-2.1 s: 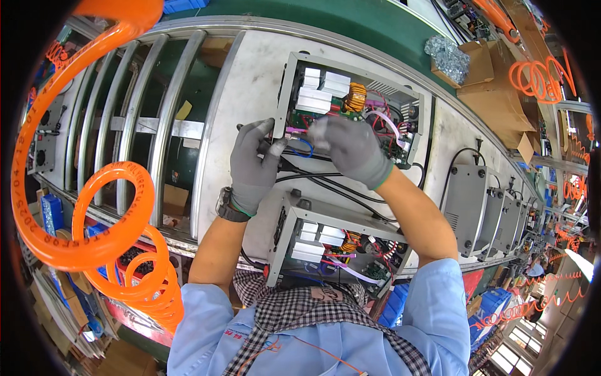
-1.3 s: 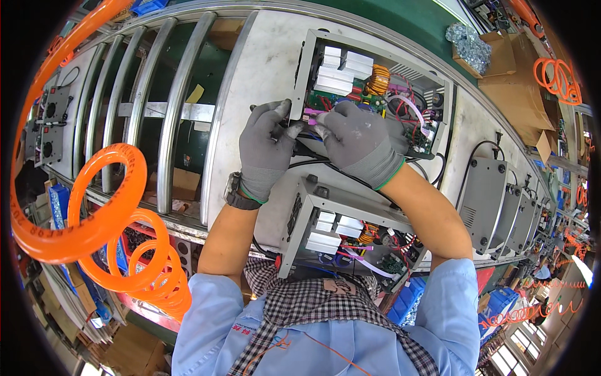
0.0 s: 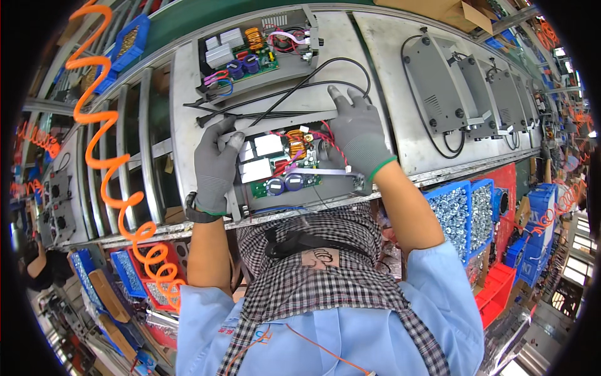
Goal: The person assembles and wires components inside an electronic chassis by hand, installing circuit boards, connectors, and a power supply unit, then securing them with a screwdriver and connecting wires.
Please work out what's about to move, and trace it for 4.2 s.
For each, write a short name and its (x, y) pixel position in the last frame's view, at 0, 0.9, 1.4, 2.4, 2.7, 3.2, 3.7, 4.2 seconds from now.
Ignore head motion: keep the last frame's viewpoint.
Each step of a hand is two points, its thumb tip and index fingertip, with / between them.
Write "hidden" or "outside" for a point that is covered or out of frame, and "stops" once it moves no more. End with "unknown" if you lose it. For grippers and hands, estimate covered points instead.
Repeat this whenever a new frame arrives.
left hand: (237, 136)/(230, 122) (303, 130)/(304, 140) (310, 126)/(306, 125) (330, 167)/(325, 162) (332, 167)/(326, 160) (337, 171)/(330, 161) (321, 119)/(319, 118) (323, 107)/(329, 105)
right hand: (333, 143)/(340, 130) (330, 131)/(337, 113) (336, 109)/(337, 104) (339, 106)/(344, 102) (339, 106)/(346, 104) (333, 106)/(340, 103) (350, 143)/(360, 113) (354, 111)/(350, 111)

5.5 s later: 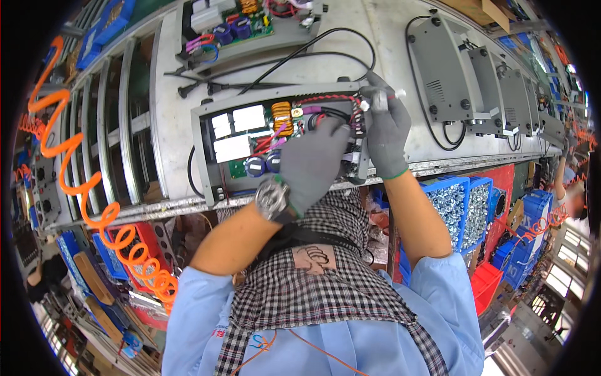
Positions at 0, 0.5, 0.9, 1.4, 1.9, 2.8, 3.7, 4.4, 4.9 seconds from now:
open grey metal chassis with circuit board: (280, 141) (272, 144) (273, 144) (274, 145) (282, 145) (271, 144) (269, 141) (271, 142) (260, 161)
left hand: (338, 149)/(341, 129) (331, 129)/(337, 112) (336, 138)/(336, 138) (330, 150)/(337, 142) (348, 147)/(342, 93) (337, 144)/(337, 131) (315, 175)/(324, 168) (317, 188)/(322, 174) (314, 124)/(314, 99)
right hand: (372, 90)/(360, 87) (345, 130)/(352, 114) (362, 113)/(350, 93) (357, 81)/(341, 73) (349, 113)/(350, 81) (349, 129)/(348, 118) (339, 127)/(339, 126) (361, 117)/(346, 115) (322, 118)/(317, 104)

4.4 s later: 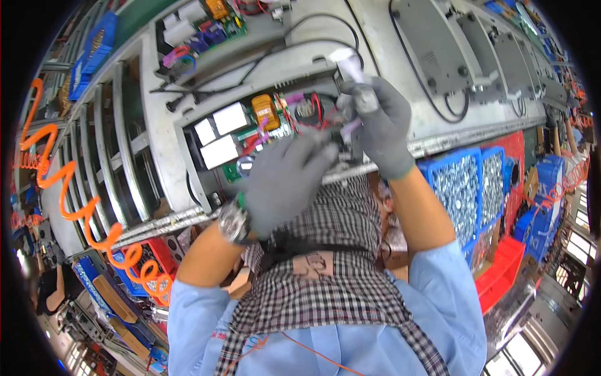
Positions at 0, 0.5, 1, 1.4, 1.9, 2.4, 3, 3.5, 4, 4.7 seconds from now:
open grey metal chassis with circuit board: (268, 132) (257, 154) (291, 148) (320, 148) (319, 157) (310, 173) (293, 154) (277, 128) (272, 129) (266, 121)
left hand: (324, 176)/(327, 160) (307, 101)/(304, 76) (295, 75)/(301, 40) (310, 34)/(314, 28) (311, 40)/(320, 31) (317, 68)/(332, 57) (297, 88)/(306, 78) (345, 154)/(343, 140) (341, 155)/(343, 143) (339, 154)/(337, 139)
right hand: (361, 89)/(344, 91) (317, 96)/(310, 82) (363, 142)/(358, 127) (344, 127)/(349, 124) (336, 127)/(341, 115) (335, 133)/(328, 106) (315, 123)/(307, 105) (350, 92)/(345, 64) (347, 88)/(351, 66) (341, 88)/(348, 69)

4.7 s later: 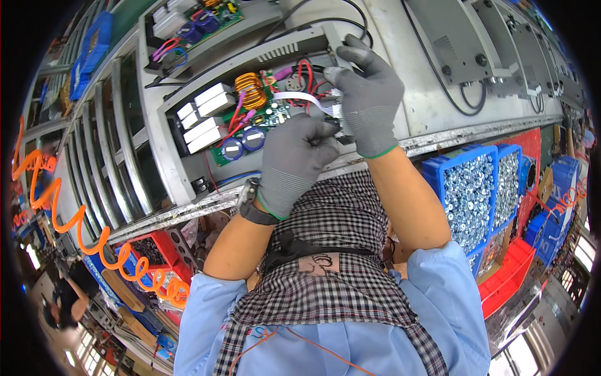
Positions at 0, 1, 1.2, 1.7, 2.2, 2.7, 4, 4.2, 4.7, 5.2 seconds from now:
open grey metal chassis with circuit board: (255, 111) (258, 96) stops
left hand: (331, 143)/(330, 127) (243, 185)/(227, 176) (240, 177)/(228, 172) (233, 189)/(226, 176) (278, 170)/(281, 166) (273, 184)/(274, 176) (230, 192)/(243, 197) (227, 202)/(230, 205) (215, 207)/(207, 188) (215, 203)/(210, 191)
right hand: (331, 71)/(339, 50) (257, 193)/(247, 177) (252, 189)/(255, 179) (234, 178)/(246, 174) (262, 141)/(256, 133) (267, 148)/(261, 140) (253, 176)/(237, 171) (232, 156)/(226, 144) (232, 194)/(212, 179) (234, 191)/(214, 177)

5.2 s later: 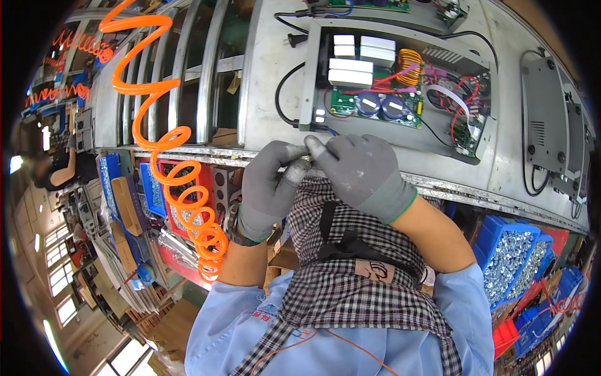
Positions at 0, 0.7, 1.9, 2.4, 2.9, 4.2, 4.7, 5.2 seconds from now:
left hand: (305, 166)/(302, 151) (293, 132)/(268, 113) (313, 191)/(307, 174) (315, 155)/(313, 160) (310, 127)/(286, 102) (311, 135)/(301, 115) (320, 134)/(310, 116) (319, 133)/(308, 109)
right hand: (329, 162)/(315, 140) (341, 124)/(343, 119) (327, 182)/(315, 167) (342, 165)/(331, 149) (350, 135)/(352, 129) (374, 124)/(387, 119) (381, 113)/(390, 100) (340, 112)/(342, 104)

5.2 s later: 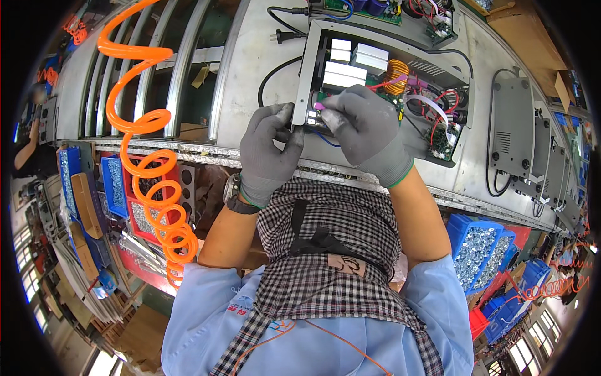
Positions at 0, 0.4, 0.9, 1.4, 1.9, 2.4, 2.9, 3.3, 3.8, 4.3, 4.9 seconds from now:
open grey metal chassis with circuit board: (385, 17) (385, 17) (385, 17) (385, 17) (385, 17) (385, 17) (385, 17) (385, 17) (370, 11) (399, 68) (364, 94)
open grey metal chassis with circuit board: (385, 92) (385, 92) (384, 95) (387, 96) (386, 98) (389, 103) (388, 106) (393, 102) (373, 112) (298, 49) (387, 16)
left hand: (297, 133)/(289, 108) (295, 132)/(288, 110) (294, 140)/(289, 117) (300, 137)/(291, 119) (299, 138)/(292, 118) (299, 136)/(294, 117) (296, 141)/(292, 120) (301, 140)/(298, 118) (363, 154)/(364, 158) (269, 36)/(258, 37) outside
right hand: (325, 113)/(327, 105) (330, 123)/(333, 118) (359, 122)/(353, 97) (371, 120)/(369, 112) (346, 120)/(344, 106) (345, 155)/(340, 147) (337, 150)/(337, 140) (333, 145)/(335, 137) outside (431, 105)/(429, 111) (423, 165)/(439, 156)

